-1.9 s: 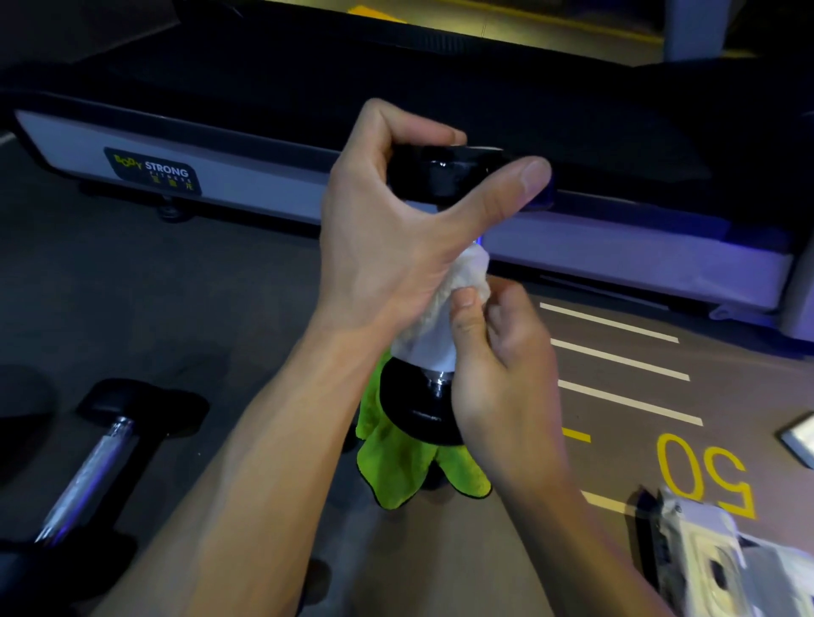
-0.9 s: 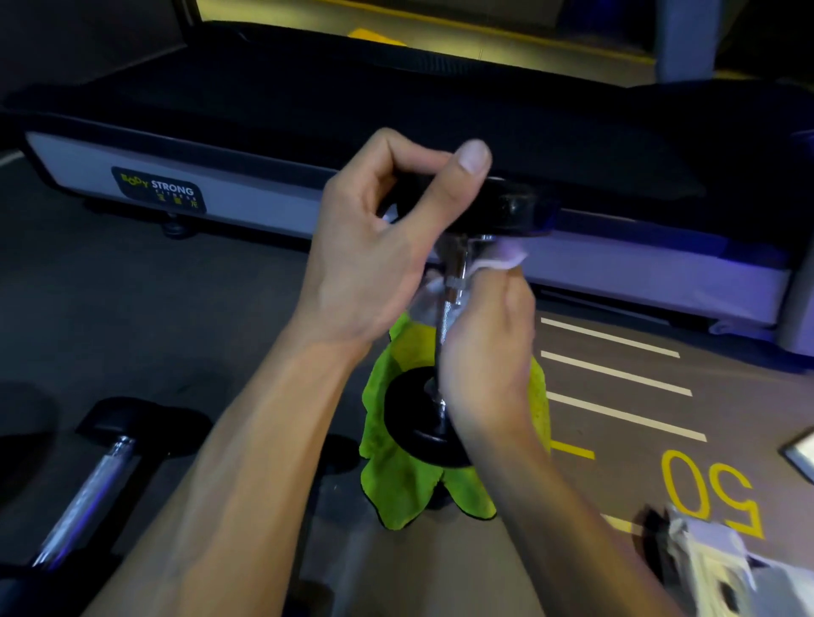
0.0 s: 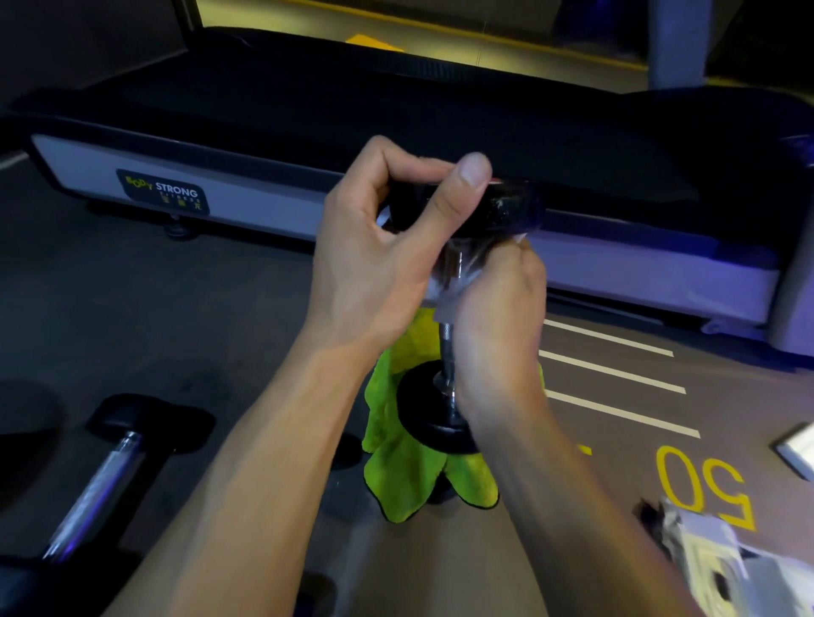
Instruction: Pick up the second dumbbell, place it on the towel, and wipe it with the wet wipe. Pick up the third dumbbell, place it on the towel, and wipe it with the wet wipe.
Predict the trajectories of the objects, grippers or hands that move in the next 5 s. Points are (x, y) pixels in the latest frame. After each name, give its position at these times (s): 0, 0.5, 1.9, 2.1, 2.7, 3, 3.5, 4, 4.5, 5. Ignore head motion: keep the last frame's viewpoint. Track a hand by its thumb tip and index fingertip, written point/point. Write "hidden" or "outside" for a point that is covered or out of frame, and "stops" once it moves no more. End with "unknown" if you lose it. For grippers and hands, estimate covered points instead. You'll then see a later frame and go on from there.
black dumbbell with ringed chrome handle: (452, 308) (446, 309) (311, 366) (218, 445) (211, 473) (218, 482) (217, 475) stops
black dumbbell with ringed chrome handle: hidden hidden hidden hidden outside outside outside outside outside (433, 331)
white wet wipe: (464, 274) (447, 258) (324, 419) (272, 505) (266, 535) (272, 533) outside outside outside (562, 478)
left hand: (469, 167)/(448, 191) (442, 175)/(418, 195) (303, 379)/(327, 393) (210, 449)/(237, 462) (220, 467)/(213, 496) (228, 482)/(208, 511) outside outside outside (443, 280)/(418, 246)
right hand: (492, 238)/(458, 246) (425, 242)/(424, 275) (312, 432)/(351, 482) (264, 501)/(250, 538) (277, 498)/(252, 519) (294, 486)/(267, 531) outside outside outside (583, 466)/(569, 450)

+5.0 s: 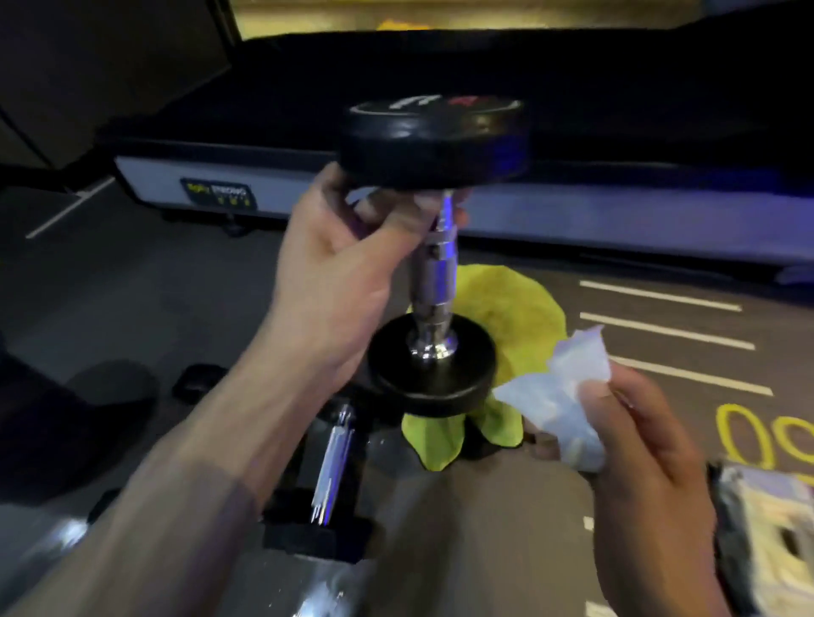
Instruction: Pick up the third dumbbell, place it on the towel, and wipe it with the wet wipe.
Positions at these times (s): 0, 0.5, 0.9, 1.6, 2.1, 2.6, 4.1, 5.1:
black dumbbell with ringed chrome handle: (434, 267) (510, 262) (506, 251) (477, 236) (483, 242) (486, 244) (481, 236) (480, 231)
white wet wipe: (563, 396) (597, 364) (562, 333) (514, 305) (519, 308) (448, 313) (464, 306) (461, 231)
left hand: (425, 208)/(412, 189) (533, 219)/(447, 116) (520, 183)/(517, 115) (474, 132)/(472, 105) (498, 138)/(494, 113) (499, 129)/(494, 108) (488, 123)/(481, 105) (478, 123)/(472, 105)
right hand: (585, 384)/(569, 369) (602, 374)/(607, 354) (557, 342)/(551, 326) (519, 318)/(499, 328) (536, 318)/(522, 313) (477, 322)/(459, 318) (465, 312)/(472, 308) (482, 237)/(467, 230)

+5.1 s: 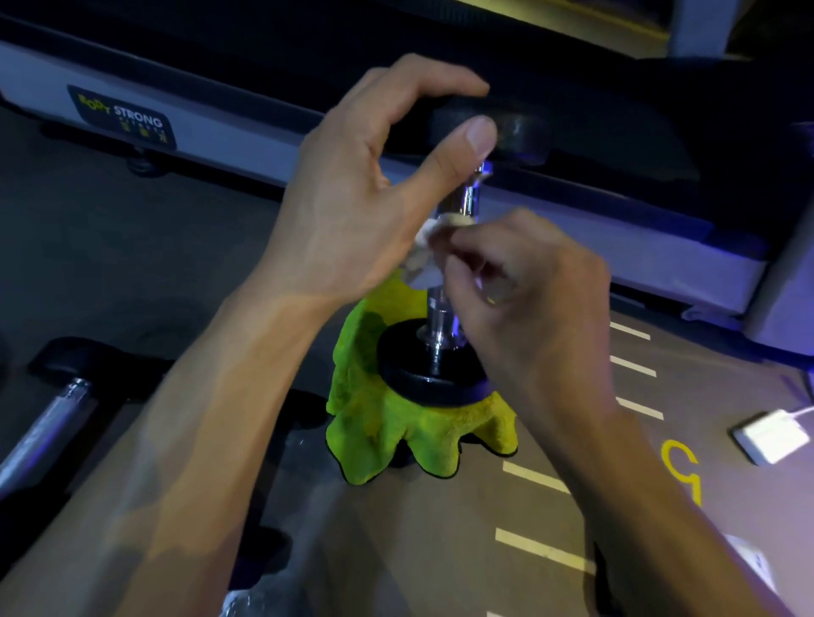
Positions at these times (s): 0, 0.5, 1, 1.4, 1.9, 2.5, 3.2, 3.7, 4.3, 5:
black dumbbell with ringed chrome handle: (455, 254) (463, 253) (466, 268) (472, 258) (482, 269) (482, 260) (474, 259) (471, 257) (471, 266) (462, 275)
white wet wipe: (431, 247) (430, 330) (466, 216) (469, 199) (485, 212) (482, 248) (470, 229) (454, 272) (432, 327) (461, 345)
left hand: (480, 122)/(473, 95) (504, 134)/(500, 94) (474, 108)/(517, 97) (481, 89)/(522, 81) (500, 97)/(540, 92) (499, 96)/(540, 88) (479, 102)/(521, 92) (472, 99)/(513, 90) (473, 116)/(516, 107) (521, 147)/(499, 122)
right hand: (455, 259)/(439, 246) (456, 337)/(431, 324) (475, 280)/(476, 227) (465, 282)/(477, 210) (478, 292)/(494, 205) (482, 294)/(490, 222) (474, 294)/(492, 210) (471, 326)/(461, 259) (438, 364)/(428, 334) (450, 351)/(485, 381)

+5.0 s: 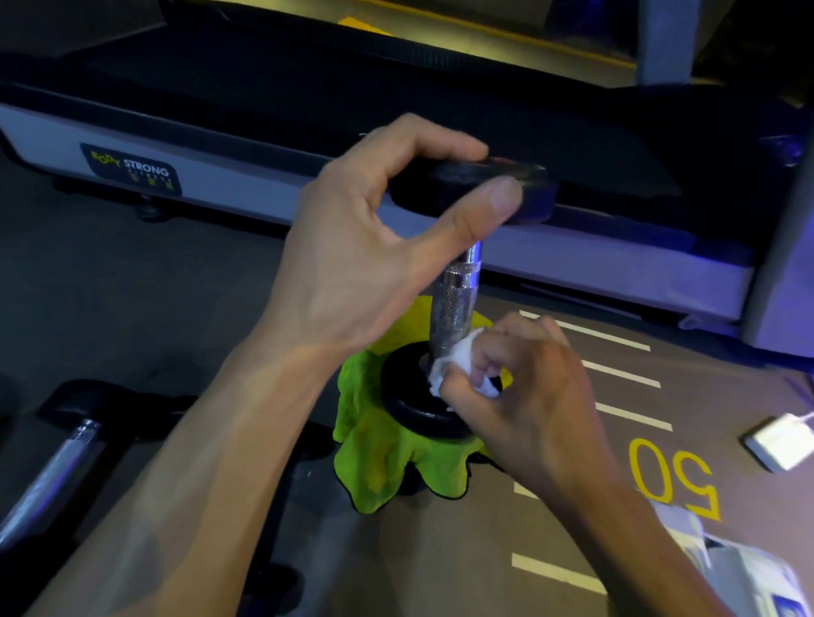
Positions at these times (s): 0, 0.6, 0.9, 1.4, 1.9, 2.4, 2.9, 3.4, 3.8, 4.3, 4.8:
black dumbbell with ringed chrome handle: (455, 295) (438, 291) (442, 293) (443, 286) (441, 278) (443, 283) (440, 287) (440, 290) (439, 286) (436, 286) (442, 292)
white wet wipe: (460, 363) (466, 382) (433, 364) (438, 325) (426, 334) (411, 345) (470, 232) (460, 246) (472, 217) (467, 220) (489, 231)
left hand: (499, 180)/(479, 159) (461, 185)/(446, 156) (464, 191)/(450, 158) (467, 178)/(448, 154) (467, 169)/(447, 149) (474, 170)/(456, 151) (438, 141)/(453, 154) (439, 136)/(457, 154) (441, 139)/(454, 156) (435, 142)/(443, 161) (450, 151)/(457, 163)
right hand: (451, 369)/(486, 396) (462, 364)/(468, 399) (421, 366)/(415, 366) (442, 342)/(421, 321) (440, 349)/(409, 343) (434, 353)/(393, 346) (496, 288)/(464, 235) (439, 321)/(433, 260) (444, 312)/(442, 218) (439, 298)/(437, 224) (478, 318)/(481, 239)

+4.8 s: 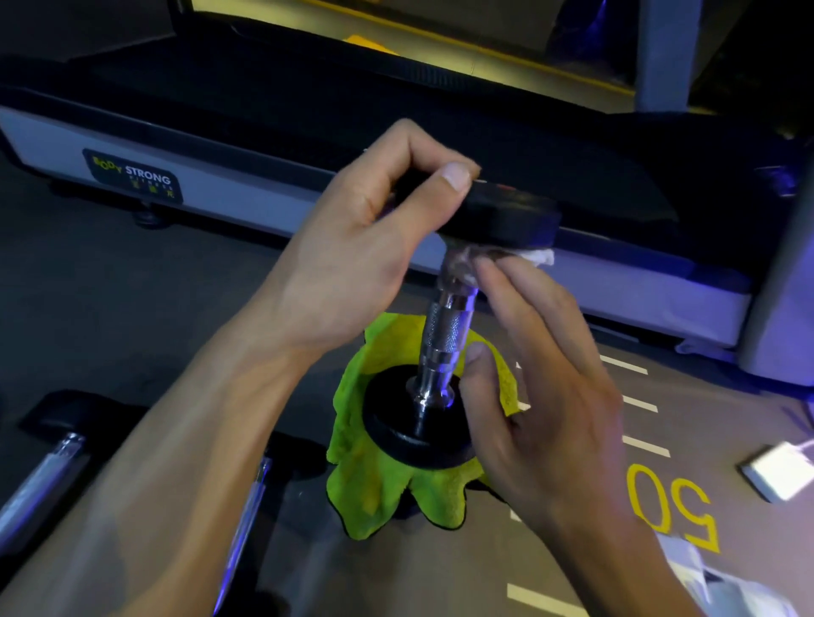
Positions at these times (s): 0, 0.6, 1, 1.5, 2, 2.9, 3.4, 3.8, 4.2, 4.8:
black dumbbell with ringed chrome handle: (448, 321) (430, 321) (416, 313) (418, 305) (434, 323) (390, 335) (381, 327) (373, 324) (367, 321) (386, 318)
white wet wipe: (496, 260) (463, 266) (436, 262) (423, 380) (439, 399) (446, 395) (373, 411) (364, 385) (360, 330) (374, 266)
left hand: (460, 180)/(467, 192) (462, 184)/(436, 171) (422, 178)/(405, 167) (421, 175)/(399, 164) (462, 197)/(438, 181) (389, 241)/(345, 184) (378, 224)/(335, 176) (366, 224)/(327, 178) (331, 177)/(325, 173) (359, 171)/(357, 179)
right hand: (483, 347)/(489, 267) (471, 345)/(457, 273) (438, 334)/(417, 265) (443, 406)/(404, 380) (470, 409)/(418, 405) (452, 416)/(433, 384) (404, 455)/(368, 416) (404, 393)/(373, 374) (391, 345)/(368, 315) (396, 319)/(383, 268)

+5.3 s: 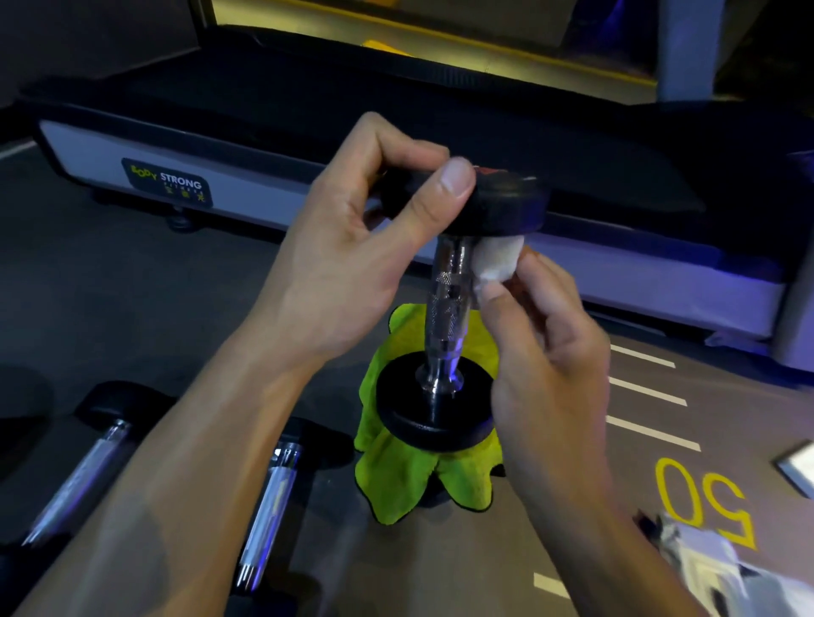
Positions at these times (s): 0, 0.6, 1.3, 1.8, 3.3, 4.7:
black dumbbell with ringed chrome handle: (449, 305) (460, 313) (442, 295) (442, 298) (448, 311) (450, 334)
white wet wipe: (497, 260) (512, 321) (515, 308) (494, 334) (542, 348) (429, 423)
left hand: (459, 167)/(445, 170) (485, 172)/(464, 169) (468, 147)/(445, 166) (477, 144)/(453, 167) (513, 151)/(476, 168) (530, 191)/(482, 191)
right hand: (481, 288)/(476, 252) (542, 285)/(524, 302) (530, 271)/(528, 295) (499, 288)/(484, 319) (568, 317)/(557, 335) (414, 444)/(416, 388)

